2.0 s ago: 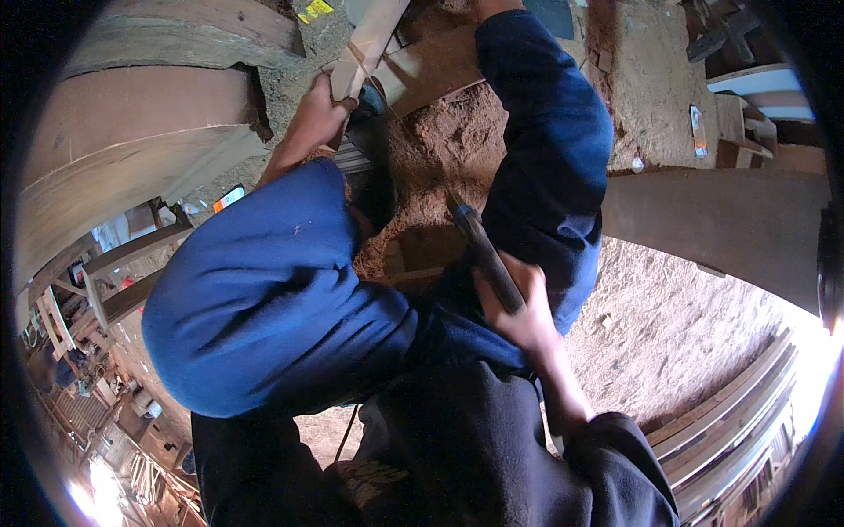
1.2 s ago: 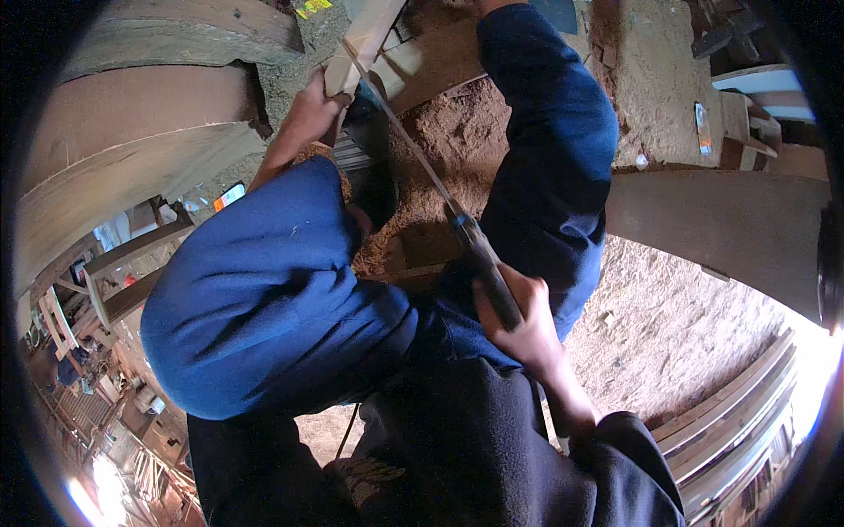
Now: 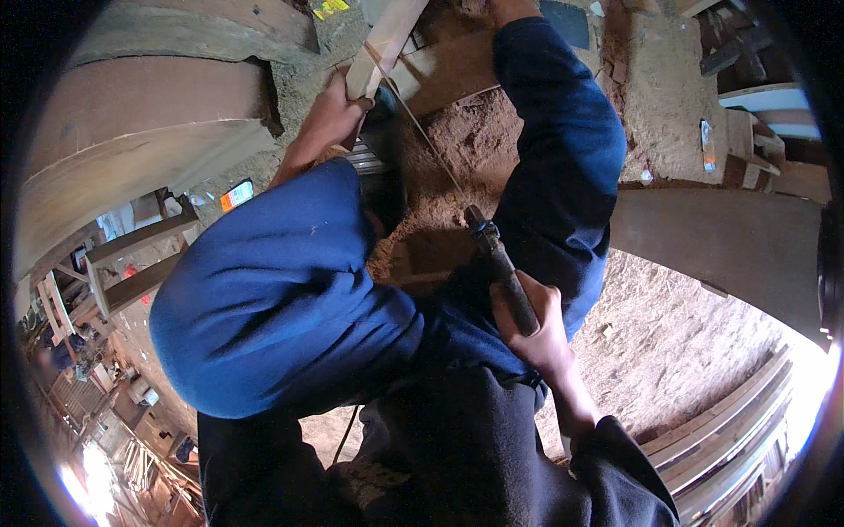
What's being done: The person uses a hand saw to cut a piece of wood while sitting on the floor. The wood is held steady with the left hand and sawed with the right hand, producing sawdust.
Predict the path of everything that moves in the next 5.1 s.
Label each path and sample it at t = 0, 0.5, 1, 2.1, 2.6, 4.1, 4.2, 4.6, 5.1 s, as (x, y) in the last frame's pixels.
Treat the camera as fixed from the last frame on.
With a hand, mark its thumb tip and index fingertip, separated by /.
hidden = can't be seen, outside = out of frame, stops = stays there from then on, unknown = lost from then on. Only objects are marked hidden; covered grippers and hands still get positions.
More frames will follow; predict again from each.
hand saw with dark handle: (473, 216) (469, 213) (451, 189) (483, 230) (459, 202) (460, 221) (465, 210) (469, 204) (460, 198)
pale wooden beam piece: (381, 49) (374, 52) (380, 47) (375, 50) (379, 49) (375, 49) (381, 48) (384, 44) (396, 37)
right hand: (490, 286)/(497, 293) (493, 282)/(498, 291) (475, 270)/(479, 275) (492, 298)/(493, 297) (479, 274)/(482, 279) (483, 295)/(486, 300) (484, 287)/(488, 293) (490, 286)/(493, 288) (478, 281)/(478, 273)

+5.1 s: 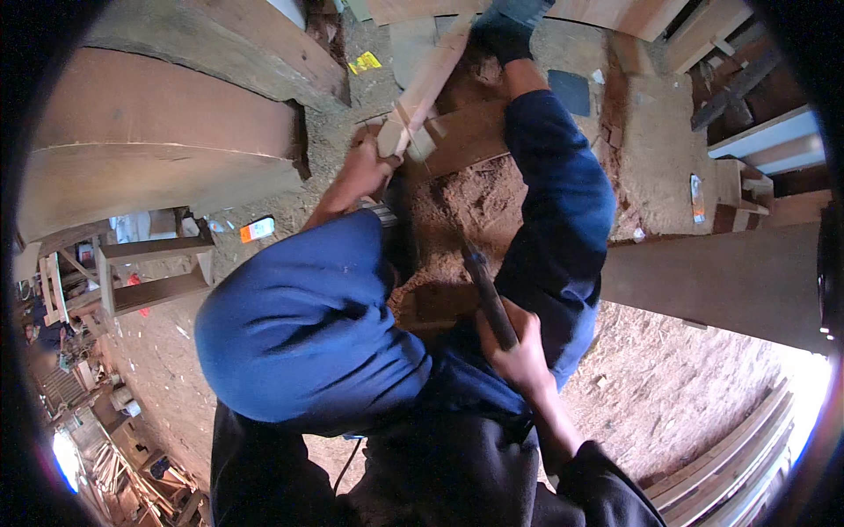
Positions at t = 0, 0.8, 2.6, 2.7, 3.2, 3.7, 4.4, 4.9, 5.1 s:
hand saw with dark handle: (470, 253) (469, 258) (502, 282) (483, 253) (494, 276) (502, 285) (475, 252) (472, 252) (489, 287)
right hand: (482, 326)/(482, 320) (485, 327)/(492, 337) (517, 349)/(517, 348) (501, 326)/(501, 325) (509, 341)/(510, 342) (525, 354)/(525, 351) (496, 322)/(496, 322) (491, 323)/(495, 332) (503, 361)/(505, 354)

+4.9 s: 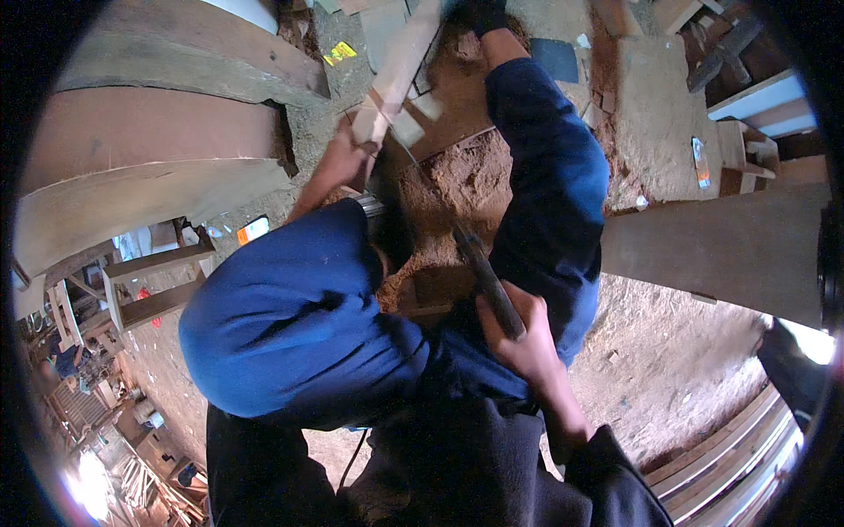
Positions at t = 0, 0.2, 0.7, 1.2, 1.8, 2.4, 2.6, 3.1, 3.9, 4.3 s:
hand saw with dark handle: (460, 231) (482, 266) (470, 245) (468, 240) (490, 261) (463, 229) (487, 266) (462, 239) (455, 229) (463, 232)
right hand: (484, 304)/(490, 313) (500, 343)/(502, 336) (491, 313)/(499, 323) (489, 308)/(496, 315) (509, 329)/(512, 333) (484, 295)/(487, 300) (504, 337)/(507, 338) (482, 304)/(486, 311) (480, 305)/(486, 314) (484, 298)/(486, 302)

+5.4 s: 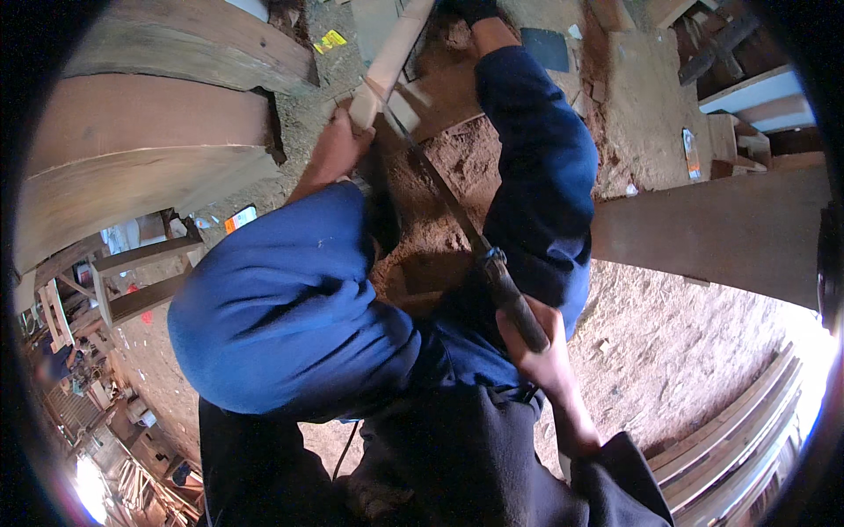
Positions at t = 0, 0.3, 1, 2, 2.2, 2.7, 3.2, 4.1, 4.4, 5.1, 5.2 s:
hand saw with dark handle: (483, 249) (473, 244) (460, 221) (489, 246) (494, 232) (482, 216) (485, 228) (502, 238) (500, 238) (498, 232) (492, 230)
pale wooden beam piece: (385, 71) (381, 75) (385, 76) (393, 78) (405, 77) (400, 75) (396, 79) (389, 83) (395, 77) stops
left hand: (366, 130)/(348, 107) (367, 129)/(349, 104) (372, 128)/(351, 102) (392, 124)/(373, 114) (401, 124)/(384, 113) (398, 127)/(390, 113) (391, 130)/(377, 114) (377, 130)/(363, 114) (381, 131)/(366, 118) (383, 124)/(364, 98) (380, 123)/(360, 96)
right hand: (500, 314)/(501, 316) (496, 311)/(497, 312) (480, 284)/(483, 290) (511, 316)/(516, 320) (514, 300)/(519, 305) (502, 286)/(506, 288) (508, 300)/(513, 299) (529, 307)/(531, 313) (525, 307)/(530, 314) (523, 301)/(527, 305) (516, 298)/(521, 307)

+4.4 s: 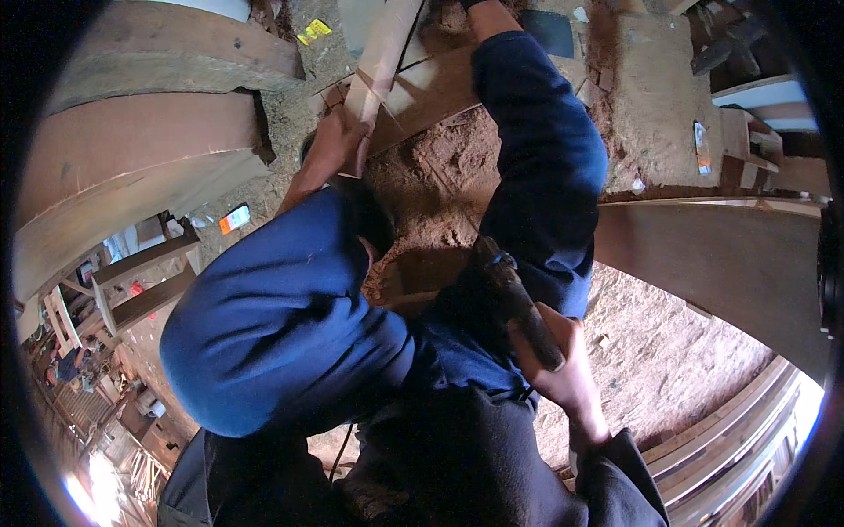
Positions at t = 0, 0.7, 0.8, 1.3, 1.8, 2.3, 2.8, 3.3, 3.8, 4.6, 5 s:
hand saw with dark handle: (489, 250) (488, 240) (481, 239) (483, 238) (476, 236) (479, 253) (477, 251) (475, 235) (467, 224) (484, 255) (495, 266)
left hand: (365, 125)/(349, 111) (367, 119)/(345, 91) (363, 118)/(341, 89) (363, 116)/(345, 86) (366, 119)/(346, 92) (357, 118)/(338, 93) (353, 118)/(336, 85) (356, 117)/(335, 90) (363, 116)/(344, 91) (361, 116)/(338, 90) (360, 116)/(338, 94)
right hand: (514, 325)/(519, 332) (512, 315)/(517, 319) (506, 314)/(511, 322) (509, 315)/(515, 323) (495, 308)/(503, 316) (500, 324)/(503, 326) (499, 327)/(504, 329) (497, 308)/(502, 309) (492, 297)/(497, 297) (507, 332)/(510, 333) (514, 341)/(515, 340)

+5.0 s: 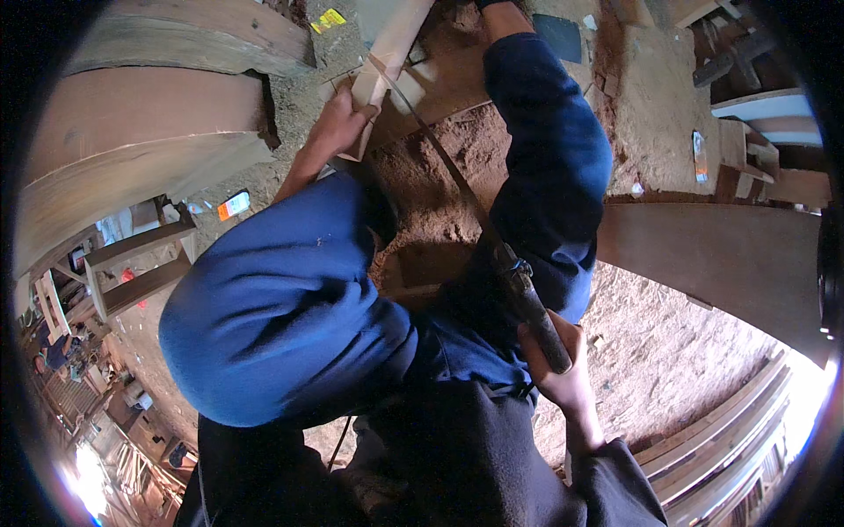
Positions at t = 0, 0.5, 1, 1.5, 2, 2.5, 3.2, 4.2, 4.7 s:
hand saw with dark handle: (506, 258) (505, 256) (484, 237) (483, 228) (476, 214) (467, 210) (503, 247) (461, 179) (457, 190)
right hand: (523, 333)/(523, 333) (520, 332)/(520, 331) (504, 314)/(506, 311) (501, 298)/(503, 303) (495, 284)/(498, 281) (483, 279)/(488, 286) (523, 325)/(525, 325) (487, 266)/(490, 265) (478, 270)/(483, 271)

